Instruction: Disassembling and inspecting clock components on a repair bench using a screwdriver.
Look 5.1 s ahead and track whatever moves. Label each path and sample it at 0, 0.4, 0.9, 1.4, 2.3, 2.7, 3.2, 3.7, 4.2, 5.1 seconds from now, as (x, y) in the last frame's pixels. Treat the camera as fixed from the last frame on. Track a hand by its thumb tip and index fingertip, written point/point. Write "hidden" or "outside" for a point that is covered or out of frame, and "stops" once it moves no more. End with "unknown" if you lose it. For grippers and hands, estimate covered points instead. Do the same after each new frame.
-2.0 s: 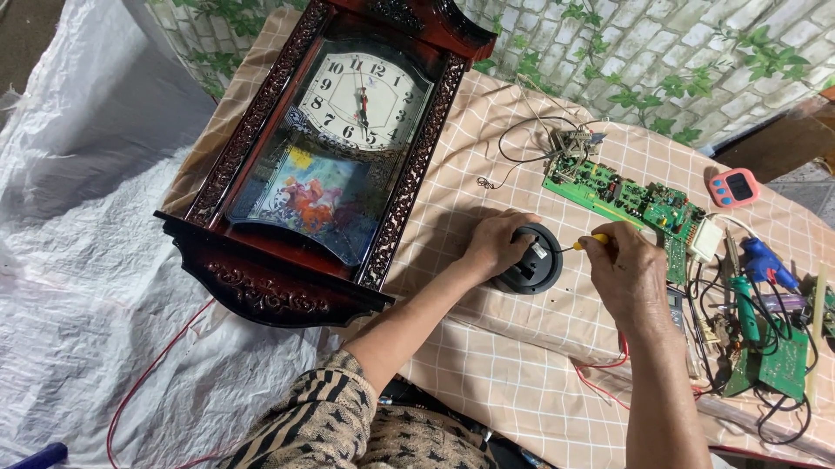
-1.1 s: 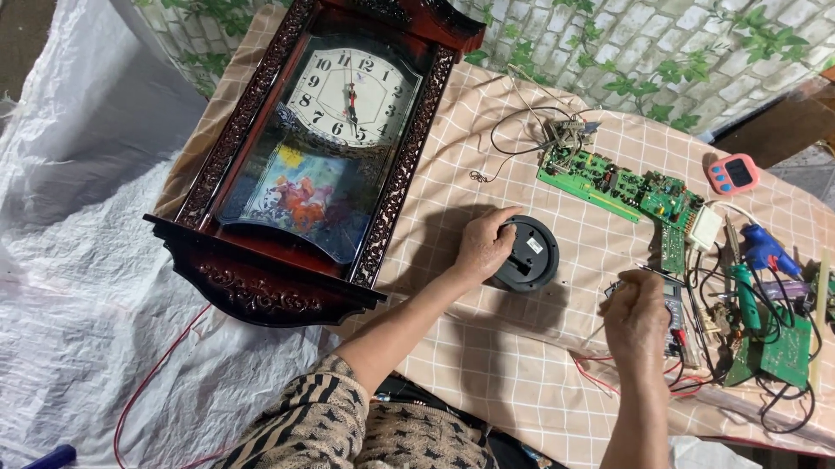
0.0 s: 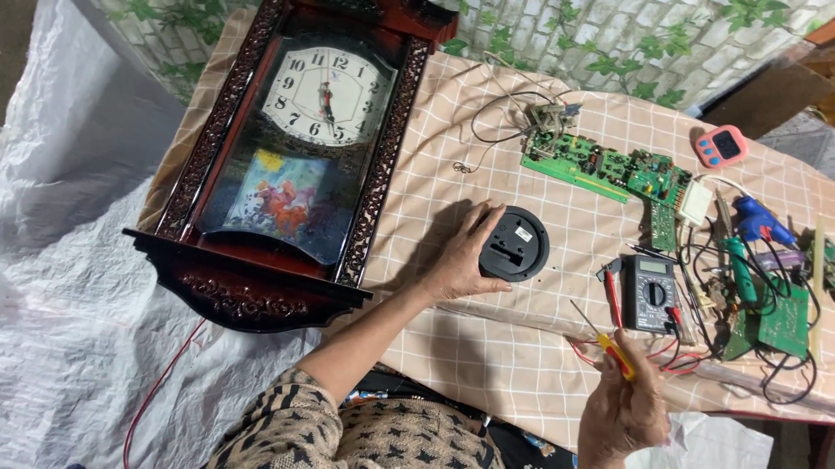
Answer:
yellow-handled screwdriver: (607, 343) (596, 359) (578, 352) (561, 340) (589, 357) (575, 346) (577, 339) (573, 328) (568, 324) (566, 322)
left hand: (509, 291)/(503, 206) (513, 275)/(497, 205) (516, 273)/(499, 207) (527, 278)/(501, 213) (548, 272)/(550, 232) (578, 256)/(564, 279) (562, 259)/(555, 270) (555, 257)/(554, 258) (521, 279)/(521, 206) (514, 278)/(508, 198)
right hand: (614, 354)/(626, 341) (600, 378)/(608, 369) (581, 368)/(592, 358) (563, 356)/(570, 346) (591, 370)/(594, 362) (579, 359)/(583, 350) (580, 352)/(583, 344) (576, 340)/(581, 333) (572, 338)/(578, 329) (567, 334)/(576, 327)

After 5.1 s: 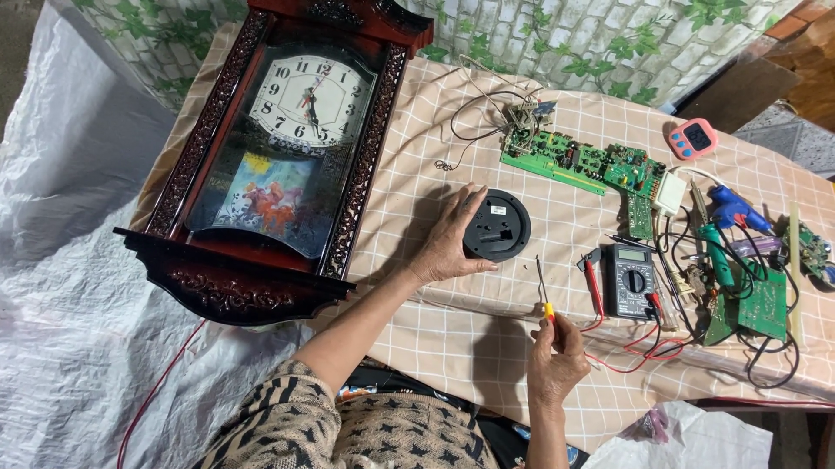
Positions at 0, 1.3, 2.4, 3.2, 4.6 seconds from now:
yellow-handled screwdriver: (548, 310) (549, 312) (557, 313) (553, 306) (524, 305)
left hand: (496, 268)/(486, 189) (495, 269)/(486, 189) (496, 269)/(485, 188) (493, 268)/(478, 188) (481, 264)/(471, 203)
right hand: (550, 322)/(558, 315) (550, 324)/(559, 315) (555, 326)/(569, 319) (556, 320)/(566, 310) (529, 320)/(533, 307)

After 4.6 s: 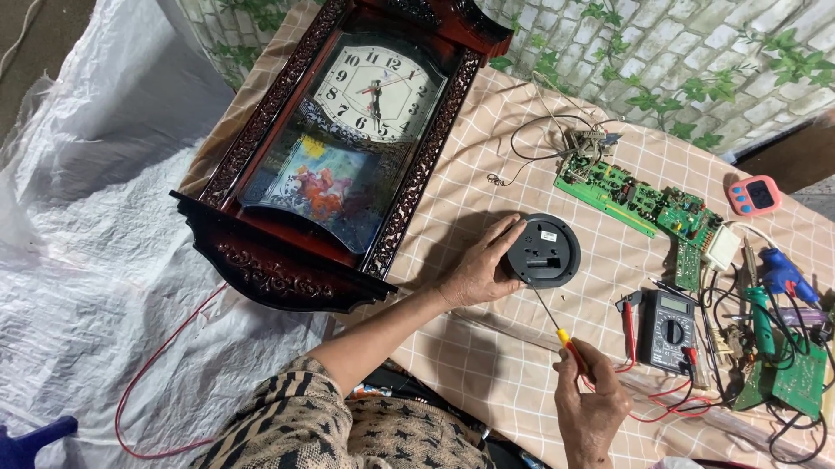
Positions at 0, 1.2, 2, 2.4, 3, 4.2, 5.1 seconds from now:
yellow-handled screwdriver: (564, 336) (561, 324) (560, 318) (557, 313) (554, 304) (545, 271) (545, 273)
left hand: (523, 285)/(524, 222) (519, 285)/(521, 221) (519, 288)/(525, 228) (516, 284)/(523, 227) (516, 283)/(522, 227) (523, 283)/(529, 254) (540, 305)/(527, 221)
right hand: (567, 352)/(574, 340) (573, 339)/(570, 327) (570, 335)/(572, 323) (566, 326)/(567, 314) (565, 316)/(562, 302) (530, 266)/(559, 287) (545, 274)/(557, 276)

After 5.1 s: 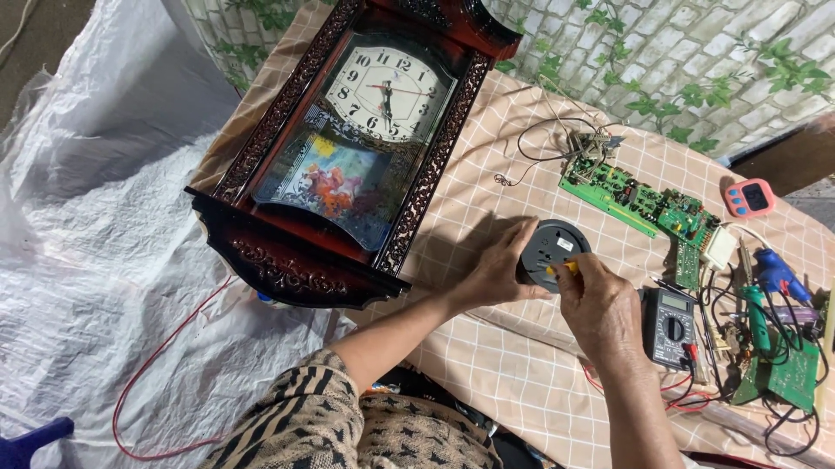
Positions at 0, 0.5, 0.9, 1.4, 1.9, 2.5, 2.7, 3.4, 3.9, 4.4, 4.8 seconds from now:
left hand: (552, 299)/(539, 217) (557, 297)/(543, 222) (556, 297)/(544, 223) (556, 296)/(544, 222) (558, 295)/(544, 223) (561, 292)/(544, 221) (560, 293)/(546, 222) (559, 294)/(548, 222) (560, 295)/(547, 223) (549, 271)/(549, 269) (548, 272)/(548, 269)
right hand: (559, 268)/(570, 270) (569, 271)/(560, 250) (568, 271)/(565, 256) (558, 266)/(571, 252) (564, 269)/(559, 257) (560, 265)/(558, 251) (567, 266)/(559, 258) (562, 270)/(558, 263) (562, 268)/(570, 268) (571, 268)/(566, 257) (574, 265)/(571, 257)

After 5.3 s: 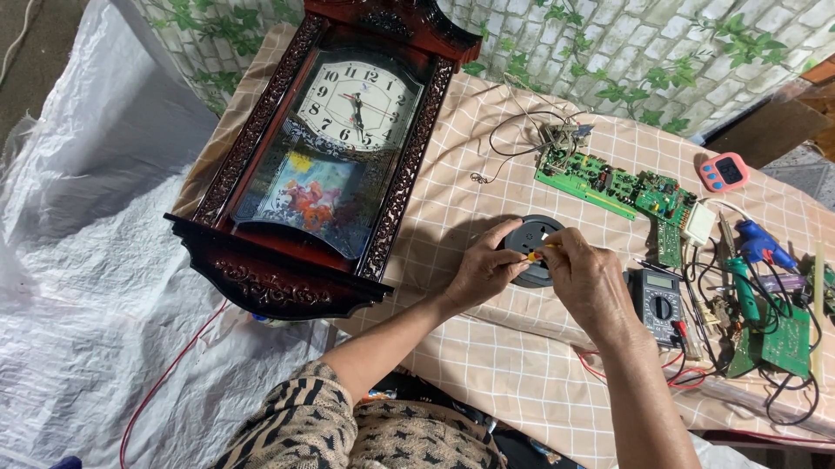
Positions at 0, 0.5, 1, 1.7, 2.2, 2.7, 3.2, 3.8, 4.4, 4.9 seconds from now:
yellow-handled screwdriver: (536, 254) (534, 254) (534, 255) (534, 255) (532, 256) (531, 253) (531, 255) (532, 252) (534, 251) (573, 255)
left hand: (525, 263)/(527, 260) (534, 282)/(521, 222) (534, 281)/(519, 222) (533, 283)/(521, 223) (533, 282)/(521, 222) (532, 281)/(518, 221) (533, 282)/(518, 218) (534, 281)/(518, 218) (534, 282)/(519, 218) (538, 289)/(524, 218)
right hand: (549, 251)/(546, 245) (541, 258)/(540, 250) (539, 253)/(545, 250) (541, 258)/(538, 249) (534, 258)/(531, 247) (535, 260)/(538, 252) (538, 257)/(530, 248) (536, 257)/(536, 252) (534, 255)/(540, 251) (578, 262)/(580, 250)

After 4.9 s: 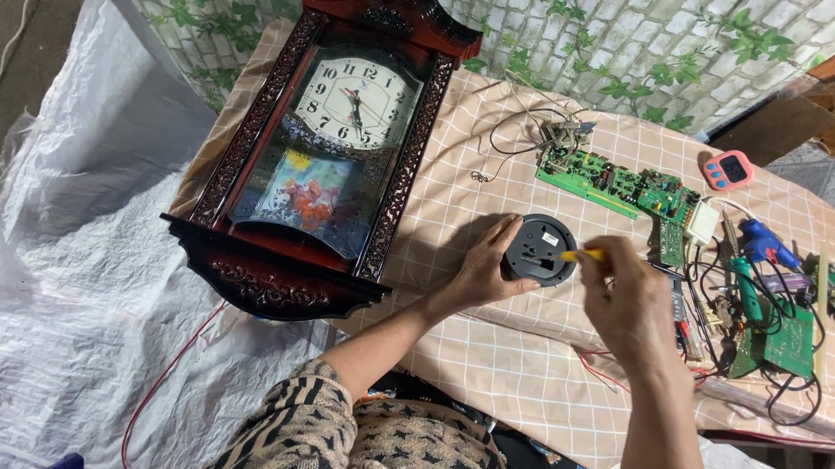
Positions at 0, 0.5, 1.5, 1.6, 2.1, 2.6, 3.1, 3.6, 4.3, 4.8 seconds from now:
yellow-handled screwdriver: (574, 255) (636, 330) (655, 371) (662, 371) (708, 357) (686, 314) (710, 317) (765, 321) (767, 311) (663, 314)
small round black clock: (540, 250) (542, 251) (512, 226) stops
black digital multimeter with leads: (677, 307) (677, 307) (677, 307) (677, 307) (677, 307) (671, 298) (692, 303) (747, 304) stops
left hand: (539, 289)/(524, 217) (539, 289)/(542, 215) (533, 257)/(513, 198) (556, 274)/(544, 212) (633, 313)/(650, 287) (625, 299)/(644, 289) (627, 307)/(635, 296) (650, 292)/(648, 287) (651, 243)/(676, 231) (674, 241)/(711, 252)
right hand: (579, 263)/(581, 250) (649, 342)/(658, 338) (657, 386)/(658, 368) (660, 385)/(660, 368) (686, 344)/(705, 348) (650, 309)/(696, 314) (674, 320)/(715, 324) (723, 305)/(762, 335) (726, 300)/(774, 307) (664, 322)/(679, 303)

